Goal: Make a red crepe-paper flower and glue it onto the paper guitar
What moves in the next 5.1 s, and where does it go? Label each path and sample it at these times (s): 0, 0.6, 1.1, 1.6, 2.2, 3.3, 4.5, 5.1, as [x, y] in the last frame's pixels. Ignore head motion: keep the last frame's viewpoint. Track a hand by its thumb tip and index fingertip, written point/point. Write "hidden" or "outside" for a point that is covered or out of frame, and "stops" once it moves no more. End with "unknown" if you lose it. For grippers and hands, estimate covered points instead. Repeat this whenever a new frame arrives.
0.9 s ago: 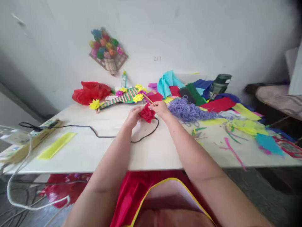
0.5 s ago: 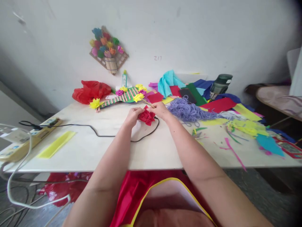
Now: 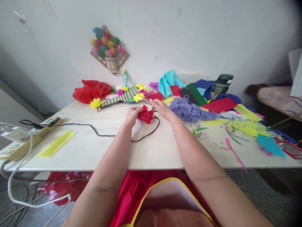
right hand: [149, 100]/[151, 107] [148, 105]/[149, 110] [148, 108]/[145, 108] [147, 108]/[144, 108] [147, 109]/[142, 108] [148, 110]/[143, 108] [147, 113]/[144, 114] [144, 105]/[147, 108]

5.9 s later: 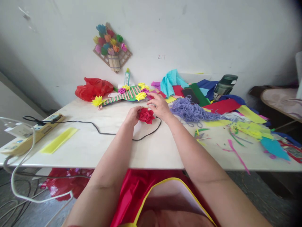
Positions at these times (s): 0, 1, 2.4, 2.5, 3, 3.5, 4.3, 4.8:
red crepe-paper flower: [146, 115] [147, 117] [139, 108] [139, 107] [140, 106] [136, 105] [137, 104] [139, 105]
thin wooden stick: [149, 104] [150, 107] [147, 94] [146, 93] [142, 92] [138, 91] [138, 90] [140, 91]
left hand: [143, 107]/[143, 107] [145, 109]/[145, 109] [133, 103]/[132, 102] [132, 103]/[132, 102] [132, 103]/[132, 103] [129, 104]/[128, 103] [130, 104]/[129, 103] [133, 103]/[132, 103]
right hand: [149, 105]/[146, 105] [148, 108]/[147, 111] [144, 109]/[145, 109] [141, 113]/[142, 111] [136, 116]/[141, 116] [149, 103]/[151, 105] [147, 105]/[149, 105] [139, 113]/[142, 116]

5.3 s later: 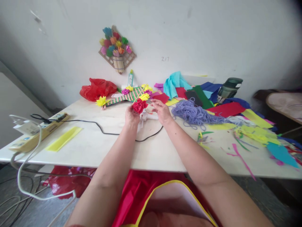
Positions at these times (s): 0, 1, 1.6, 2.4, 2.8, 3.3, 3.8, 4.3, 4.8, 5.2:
red crepe-paper flower: [139, 106] [143, 110] [143, 109] [145, 111] [149, 114] [152, 117] stops
thin wooden stick: [144, 97] [153, 104] [153, 108] [154, 99] [173, 97] [161, 106] [158, 109] [157, 109] [159, 110] [161, 111]
left hand: [133, 106]/[132, 103] [137, 105]/[137, 104] [137, 105]/[137, 104] [140, 105]/[140, 105] [147, 107]/[147, 108] [151, 109]/[151, 111] [152, 110]/[152, 113] stops
right hand: [151, 103]/[153, 105] [155, 104]/[159, 107] [151, 110]/[150, 110] [160, 97]/[163, 105] [171, 94]/[173, 103] [160, 100]/[164, 107] [153, 110]/[150, 110] stops

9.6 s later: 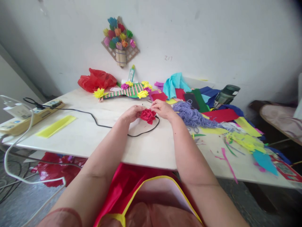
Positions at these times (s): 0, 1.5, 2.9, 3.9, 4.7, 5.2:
red crepe-paper flower: [148, 116] [149, 114] [150, 112] [149, 112] [146, 111] [145, 110]
left hand: [147, 109]/[145, 111] [148, 107]/[145, 110] [148, 111]/[147, 105] [149, 112]/[148, 106] [147, 111]/[146, 104] [145, 110]/[145, 104]
right hand: [151, 109]/[149, 111] [152, 109]/[149, 109] [154, 106]/[150, 108] [153, 107]/[150, 107] [152, 106]/[151, 105] [155, 105]/[154, 107]

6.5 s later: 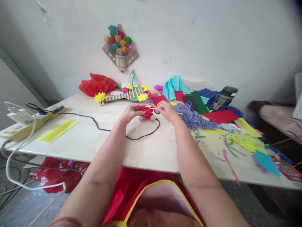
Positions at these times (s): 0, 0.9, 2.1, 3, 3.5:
red crepe-paper flower: [146, 113] [143, 109] [138, 105] [138, 107] [138, 108]
thin wooden stick: [163, 111] [164, 112] [174, 122] hidden hidden
white hot glue gun: [139, 121] [139, 121] [139, 116] [155, 104] [152, 106]
left hand: [146, 114]/[146, 106] [144, 110]/[142, 103] [140, 106]/[137, 100] stops
right hand: [155, 108]/[156, 111] [164, 111]/[165, 113] [147, 119]/[146, 113] [154, 111]/[154, 110] [153, 113]/[153, 112]

